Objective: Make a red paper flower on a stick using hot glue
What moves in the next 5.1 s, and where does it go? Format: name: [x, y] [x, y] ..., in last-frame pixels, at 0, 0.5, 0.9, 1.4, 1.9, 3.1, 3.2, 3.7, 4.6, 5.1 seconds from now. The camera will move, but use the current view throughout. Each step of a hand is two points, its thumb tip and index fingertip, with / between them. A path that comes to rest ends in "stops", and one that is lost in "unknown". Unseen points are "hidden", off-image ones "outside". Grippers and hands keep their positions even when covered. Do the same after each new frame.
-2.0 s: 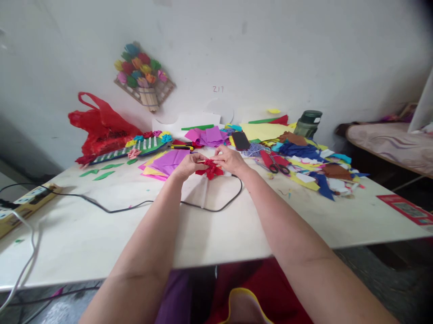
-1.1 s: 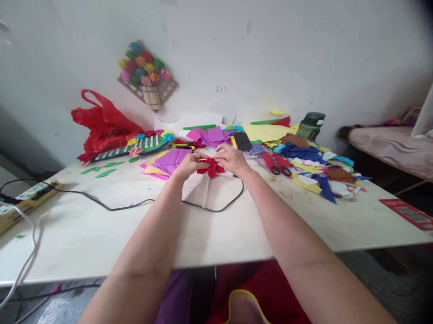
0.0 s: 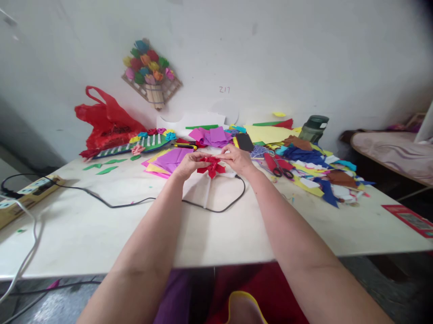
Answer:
red paper flower: [212, 167] [209, 165] [207, 162] [205, 160] [205, 160] [209, 162] stops
white hot glue gun: [219, 176] [219, 176] [219, 176] [215, 172] [239, 152] [235, 153] stops
left hand: [212, 165]/[211, 157] [209, 164]/[208, 156] [208, 162]/[206, 154] stops
right hand: [222, 159]/[216, 159] [239, 156]/[237, 159] [232, 159]/[231, 160] [224, 176]/[220, 166] [238, 160]/[238, 158] [227, 156]/[234, 165] stops

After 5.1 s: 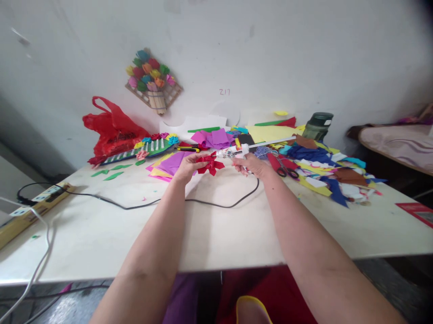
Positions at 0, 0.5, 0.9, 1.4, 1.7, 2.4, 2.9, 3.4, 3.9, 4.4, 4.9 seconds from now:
red paper flower: [211, 164] [209, 162] [206, 160] [206, 158] [210, 161] [217, 165] stops
white hot glue gun: [235, 155] [240, 150] [257, 138] [228, 169] [223, 173] [231, 175] stops
left hand: [208, 164]/[207, 156] [208, 163]/[205, 155] [204, 159]/[201, 151] [204, 157]/[200, 150] [211, 162]/[207, 154] [217, 166]/[214, 158] [219, 167]/[217, 159] stops
right hand: [228, 160]/[236, 166] [234, 155]/[237, 162] [247, 138]/[246, 146] [230, 174]/[230, 167] [227, 176]/[223, 168] [226, 156]/[227, 159] [223, 158]/[224, 163] stops

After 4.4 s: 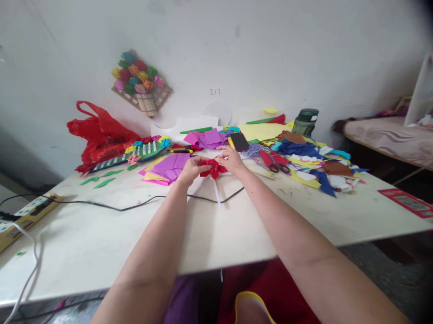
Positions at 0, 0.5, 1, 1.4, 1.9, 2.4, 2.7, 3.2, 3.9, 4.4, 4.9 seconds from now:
red paper flower: [214, 168] [213, 168] [212, 167] [213, 167] [213, 168] [212, 167] [213, 167] [213, 169] [214, 168] [213, 168] [210, 161]
left hand: [214, 168]/[211, 162] [213, 167]/[210, 162] [213, 167]/[209, 161] [212, 167]/[209, 162] [214, 167]/[210, 162] [213, 166]/[208, 162] [213, 167]/[209, 162] [213, 168]/[210, 163] [214, 169]/[211, 163] [213, 168]/[209, 162] [208, 161]/[203, 156]
right hand: [216, 158]/[216, 162] [215, 159]/[216, 162] [215, 156]/[217, 161] [215, 157]/[216, 158] [214, 158]/[215, 158] [234, 145]/[233, 147] [228, 147]/[226, 144] [215, 160]/[211, 160] [216, 160]/[212, 162] [216, 160]/[210, 161] [222, 148]/[220, 151]

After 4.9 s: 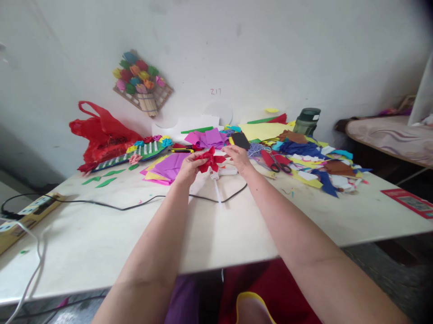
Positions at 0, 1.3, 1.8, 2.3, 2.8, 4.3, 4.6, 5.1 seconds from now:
red paper flower: [210, 160] [214, 172] [214, 172] [206, 165] [207, 167] [211, 173] stops
left hand: [208, 160]/[204, 156] [209, 158]/[209, 163] [212, 164]/[209, 166] [201, 157]/[199, 160] [203, 159]/[201, 162] [209, 166]/[207, 169] [210, 166]/[208, 169] [210, 165]/[208, 165]
right hand: [223, 148]/[221, 150] [215, 163]/[220, 165] [213, 160]/[215, 163] [239, 158]/[236, 159] [240, 170]/[245, 163] [219, 159]/[215, 158] [218, 162]/[213, 160] [213, 162]/[210, 161]

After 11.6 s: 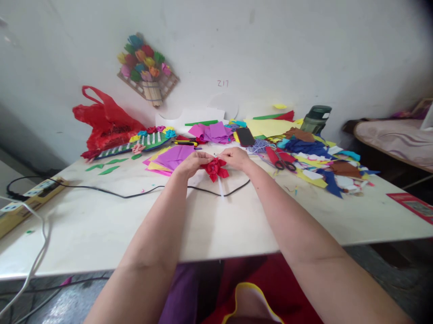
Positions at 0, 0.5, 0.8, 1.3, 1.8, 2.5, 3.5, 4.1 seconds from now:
left hand: [215, 161]/[213, 161] [214, 163]/[213, 163] [213, 164]/[213, 163] [209, 158]/[209, 153] [208, 162]/[209, 151] [210, 151]/[208, 159] [215, 159]/[208, 164] [211, 163]/[210, 158]
right hand: [218, 155]/[221, 162] [222, 163]/[215, 161] [220, 164]/[213, 162] [216, 163]/[212, 163] [218, 160]/[212, 158] [217, 159]/[210, 158] [216, 162]/[211, 161] [219, 158]/[211, 156]

